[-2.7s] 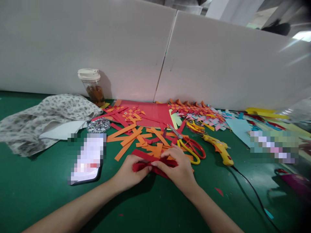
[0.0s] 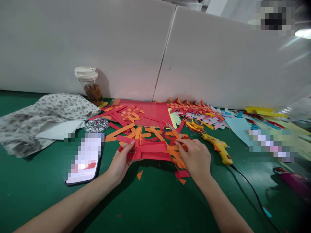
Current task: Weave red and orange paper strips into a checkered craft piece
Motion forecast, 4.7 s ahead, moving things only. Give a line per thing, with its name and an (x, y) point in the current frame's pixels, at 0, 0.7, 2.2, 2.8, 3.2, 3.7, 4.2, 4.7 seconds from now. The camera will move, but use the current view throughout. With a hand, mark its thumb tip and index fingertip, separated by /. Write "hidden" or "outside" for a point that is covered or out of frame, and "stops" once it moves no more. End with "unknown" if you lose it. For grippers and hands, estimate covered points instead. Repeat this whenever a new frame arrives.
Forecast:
red and orange woven paper piece: (147, 150) (143, 150) (145, 158) (146, 160) (145, 154) (147, 146) (158, 168) (155, 165)
orange paper strip: (177, 138) (154, 154) (154, 147) (154, 151) (143, 149) (140, 148) (153, 162) (149, 162)
left hand: (136, 142)/(132, 149) (138, 145)/(137, 148) (147, 151)/(151, 151) (148, 152)/(150, 155) (142, 148)/(143, 152) (141, 149)/(144, 150) (145, 177)/(161, 176) (135, 154)/(143, 150)
right hand: (178, 142)/(177, 142) (155, 149)/(157, 156) (156, 155)/(158, 143) (151, 160)/(156, 142) (146, 170)/(148, 160) (154, 154)/(156, 170) (169, 146)/(157, 152) (157, 154)/(155, 146)

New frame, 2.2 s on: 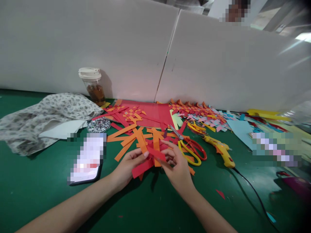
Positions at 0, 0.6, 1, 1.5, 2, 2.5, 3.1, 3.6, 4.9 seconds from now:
red and orange woven paper piece: (147, 159) (148, 161) (147, 155) (149, 147) (160, 170) (158, 166) (156, 166) (156, 166) (153, 164)
orange paper strip: (156, 148) (156, 152) (145, 150) (143, 148) (156, 163) (151, 163) (155, 170) (155, 171) (152, 166)
left hand: (150, 152)/(153, 152) (150, 153)/(152, 156) (144, 148)/(145, 152) (144, 149)/(147, 151) (147, 178)/(164, 177) (137, 155)/(146, 151) (146, 158)/(149, 150) (150, 162)/(154, 148) (133, 147)/(139, 147)
right hand: (158, 156)/(160, 144) (154, 161)/(159, 143) (148, 171)/(151, 161) (156, 156)/(158, 171) (172, 148)/(159, 153) (160, 156)/(157, 148) (159, 159)/(157, 149) (157, 160)/(155, 150) (165, 155)/(162, 152)

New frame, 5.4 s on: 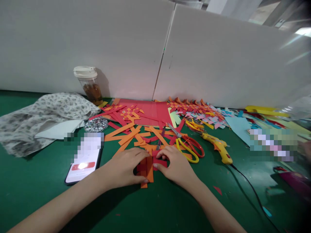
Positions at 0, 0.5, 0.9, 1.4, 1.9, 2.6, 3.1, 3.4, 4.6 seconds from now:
left hand: (146, 180)/(152, 158) (140, 162)/(145, 164) (142, 162)/(148, 162) (143, 162)/(147, 162) (142, 163)/(152, 152) (143, 162)/(145, 160) (142, 161)/(142, 163) (141, 165)/(144, 160) (144, 161)/(144, 162)
right hand: (156, 164)/(159, 160) (157, 165)/(155, 159) (149, 184)/(153, 166) (159, 152)/(160, 154) (159, 159)/(160, 155) (159, 158)/(159, 161) (157, 152)/(158, 150) (150, 166)/(151, 148) (159, 160)/(147, 154)

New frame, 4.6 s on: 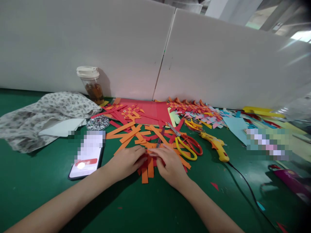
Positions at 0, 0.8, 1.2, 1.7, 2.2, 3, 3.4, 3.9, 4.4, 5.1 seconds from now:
red and orange woven paper piece: (150, 162) (151, 158) (150, 158) (152, 159) (150, 159) (146, 144) (150, 145) (149, 146) (148, 145) (152, 151)
orange paper strip: (151, 164) (151, 161) (150, 162) (151, 162) (150, 161) (146, 143) (150, 150) (149, 149) (149, 148) (153, 147)
left hand: (145, 158)/(145, 159) (142, 156)/(138, 151) (145, 162)/(140, 151) (146, 163)/(140, 152) (149, 161)/(147, 149) (142, 141)/(140, 143) (147, 150)/(149, 145) (150, 155)/(149, 144) (149, 154)/(147, 144) (151, 157)/(151, 149)
right hand: (159, 157)/(148, 151) (169, 142)/(165, 147) (153, 157)/(162, 150) (155, 156)/(161, 153) (155, 157)/(158, 152) (152, 158)/(156, 150) (155, 157)/(160, 140) (153, 154)/(157, 148) (160, 149)/(161, 149) (160, 150)/(164, 155)

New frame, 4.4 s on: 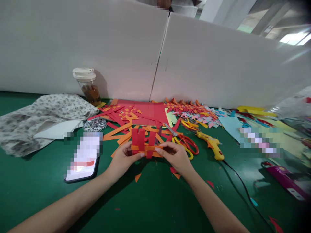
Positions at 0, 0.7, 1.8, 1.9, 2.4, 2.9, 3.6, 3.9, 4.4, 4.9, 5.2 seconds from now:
red and orange woven paper piece: (145, 145) (149, 151) (144, 153) (144, 153) (143, 154) (146, 149) (153, 154) (155, 158) (158, 162) (156, 160) (153, 160)
orange paper strip: (146, 148) (149, 147) (149, 150) (149, 150) (149, 154) (150, 153) hidden hidden hidden hidden hidden
left hand: (145, 154)/(144, 144) (147, 157)/(148, 149) (146, 153)/(147, 153) (146, 153)/(147, 153) (147, 154)/(147, 153) (147, 153)/(146, 144) (148, 160)/(146, 157) (150, 162)/(150, 161) (150, 161)/(150, 165) (151, 164)/(147, 166) (150, 160)/(149, 161)
right hand: (157, 149)/(158, 149) (157, 150)/(161, 155) (152, 157)/(152, 158) (152, 156)/(152, 157) (150, 161)/(149, 160) (153, 156)/(155, 155) (153, 159)/(158, 137) (153, 156)/(156, 141) (153, 156)/(158, 156) (152, 156)/(155, 146) (152, 157)/(155, 146)

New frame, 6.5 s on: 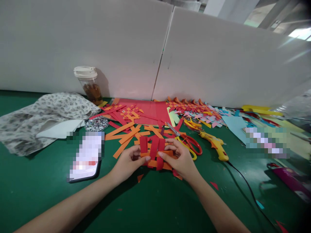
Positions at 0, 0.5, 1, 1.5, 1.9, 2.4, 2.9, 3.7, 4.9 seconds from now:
red and orange woven paper piece: (153, 154) (152, 153) (153, 159) (147, 150) (145, 148) (144, 154) (143, 155) (144, 153) (144, 157)
orange paper strip: (155, 154) (155, 155) (155, 162) (150, 154) (149, 151) (149, 156) stops
right hand: (160, 152)/(163, 143) (160, 151)/(163, 149) (161, 153)/(162, 152) (154, 155)/(155, 147) (153, 157)/(154, 149) (152, 157)/(153, 157) (153, 157)/(153, 155) (156, 152)/(156, 156) (154, 155)/(155, 158)

